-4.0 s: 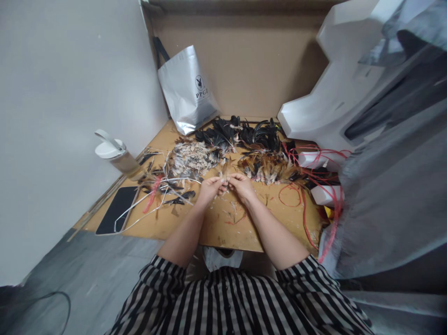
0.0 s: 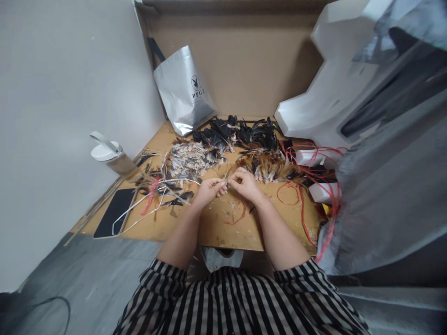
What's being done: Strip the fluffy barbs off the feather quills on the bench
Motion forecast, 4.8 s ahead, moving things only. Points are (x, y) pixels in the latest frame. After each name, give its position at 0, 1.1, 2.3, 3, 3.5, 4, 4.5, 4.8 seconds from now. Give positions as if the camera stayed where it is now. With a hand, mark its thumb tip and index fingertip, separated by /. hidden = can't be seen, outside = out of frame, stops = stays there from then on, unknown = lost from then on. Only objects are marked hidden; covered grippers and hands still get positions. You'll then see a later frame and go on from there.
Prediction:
small bunch of brown feathers: (228, 174) (224, 172) (217, 171) (214, 167) (200, 165) (199, 164) (216, 173) (216, 171)
small brown feather: hidden hidden hidden (213, 192) (210, 192) (216, 183) (222, 178) hidden
left hand: (226, 183)/(227, 188) (225, 183)/(229, 187) (221, 180)/(223, 179) (216, 177)/(217, 177) (203, 171)/(203, 171) (203, 170)/(203, 171) (220, 179)/(221, 179) (219, 179)/(220, 180)
right hand: (231, 180)/(231, 184) (225, 178)/(225, 181) (222, 179)/(222, 176) (219, 181)/(220, 178) (214, 194)/(215, 194) (222, 184)/(222, 186) (224, 177)/(225, 178) (222, 180)/(223, 179)

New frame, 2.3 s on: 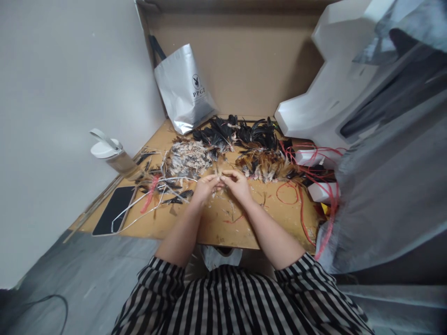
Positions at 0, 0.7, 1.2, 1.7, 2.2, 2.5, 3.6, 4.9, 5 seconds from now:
small bunch of brown feathers: (217, 169) (215, 166) (201, 164) (199, 162) (216, 171) (217, 170) (219, 170) (206, 165) (205, 164)
small brown feather: hidden (214, 191) (210, 190) (216, 182) (222, 176) hidden hidden hidden hidden
left hand: (222, 179)/(223, 178) (216, 175)/(217, 176) (204, 169)/(204, 170) (203, 169)/(203, 169) (220, 178)/(221, 178) (219, 178)/(221, 179) (221, 178)/(221, 180) (213, 173)/(213, 174) (212, 173)/(211, 174)
right hand: (223, 178)/(222, 175) (220, 180)/(221, 177) (214, 193)/(215, 193) (223, 182)/(222, 185) (224, 175)/(225, 177) (223, 179)/(223, 178) (222, 179)/(223, 180) (220, 183)/(220, 185) (219, 189)/(220, 192)

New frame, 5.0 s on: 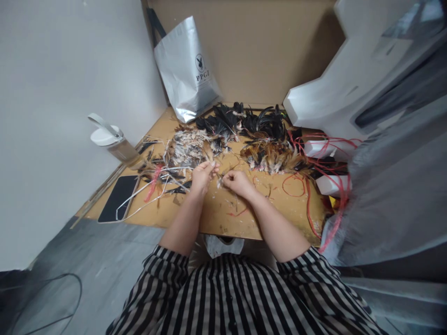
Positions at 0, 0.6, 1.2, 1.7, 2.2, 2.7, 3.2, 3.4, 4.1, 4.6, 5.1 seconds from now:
small bunch of brown feathers: (209, 154) (209, 154) (217, 157) (221, 157) (229, 162) (228, 160) (218, 157) (220, 160) (225, 162) (226, 160) (207, 153)
small dark brown feather: (221, 179) (223, 174) (229, 172) (228, 170) hidden hidden hidden hidden hidden hidden hidden
left hand: (216, 163)/(215, 164) (216, 163)/(215, 164) (223, 168)/(223, 167) (225, 168)/(223, 169) (227, 174)/(227, 173) (228, 172)/(227, 174) (223, 167)/(222, 167) (224, 168)/(224, 169) (228, 172)/(228, 173) (230, 173)/(230, 174) (212, 161)/(212, 163)
right hand: (223, 180)/(224, 182) (228, 174)/(228, 176) (232, 165)/(233, 168) (230, 167)/(228, 172) (227, 178)/(229, 181) (227, 176)/(229, 177) (229, 170)/(229, 174) (233, 165)/(235, 167) (228, 167)/(229, 169) (229, 167)/(231, 171) (221, 179)/(221, 179)

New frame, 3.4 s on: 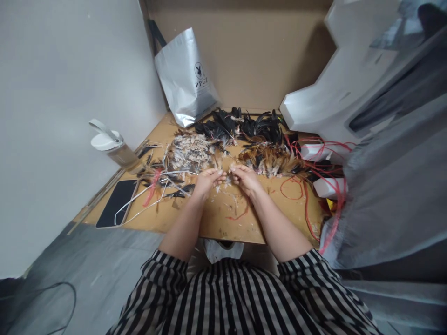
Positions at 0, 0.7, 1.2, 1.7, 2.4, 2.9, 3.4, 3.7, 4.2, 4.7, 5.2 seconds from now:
small bunch of brown feathers: (219, 164) (223, 166) (224, 164) (206, 157) (206, 156) (205, 156) (205, 156) (206, 157) (220, 164) (223, 164) (224, 165)
tan feather with white fluff: (217, 189) (217, 189) (217, 189) (217, 189) (217, 189) (215, 187) (219, 174) (223, 170) (226, 167) hidden hidden
left hand: (223, 172)/(223, 172) (227, 175)/(227, 176) (228, 176)/(229, 177) (211, 165)/(211, 167) (212, 165)/(211, 167) (210, 164)/(209, 166) (210, 164)/(209, 166) (211, 165)/(210, 166) (224, 172)/(224, 172) stops
right hand: (232, 169)/(233, 171) (227, 171)/(227, 172) (228, 170)/(229, 174) (220, 182)/(220, 183) (225, 180)/(224, 182) (222, 185)/(221, 187) (223, 178)/(223, 180) (226, 173)/(227, 175) (226, 171)/(226, 173) (226, 171)/(226, 175) (228, 170)/(230, 173)

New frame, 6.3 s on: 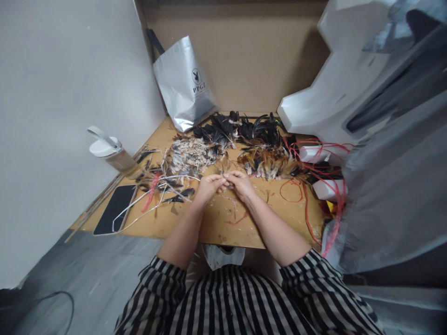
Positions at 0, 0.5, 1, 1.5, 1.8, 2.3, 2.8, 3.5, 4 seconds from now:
small bunch of brown feathers: (223, 168) (209, 164) (212, 165) (219, 169) (222, 169) (216, 165) (218, 168) (221, 170) (222, 169)
left hand: (227, 180)/(227, 182) (214, 171)/(214, 173) (216, 172)/(216, 174) (223, 176)/(223, 176) (225, 180)/(226, 177) (221, 176)/(222, 174) (222, 178)/(223, 176) (223, 180)/(224, 177) (225, 181)/(226, 179)
right hand: (225, 175)/(228, 178) (232, 178)/(231, 179) (228, 188)/(228, 189) (229, 175)/(233, 176) (230, 174)/(232, 175) (231, 171)/(234, 173) (232, 170)/(234, 172) (226, 176)/(227, 178) (226, 177)/(227, 177)

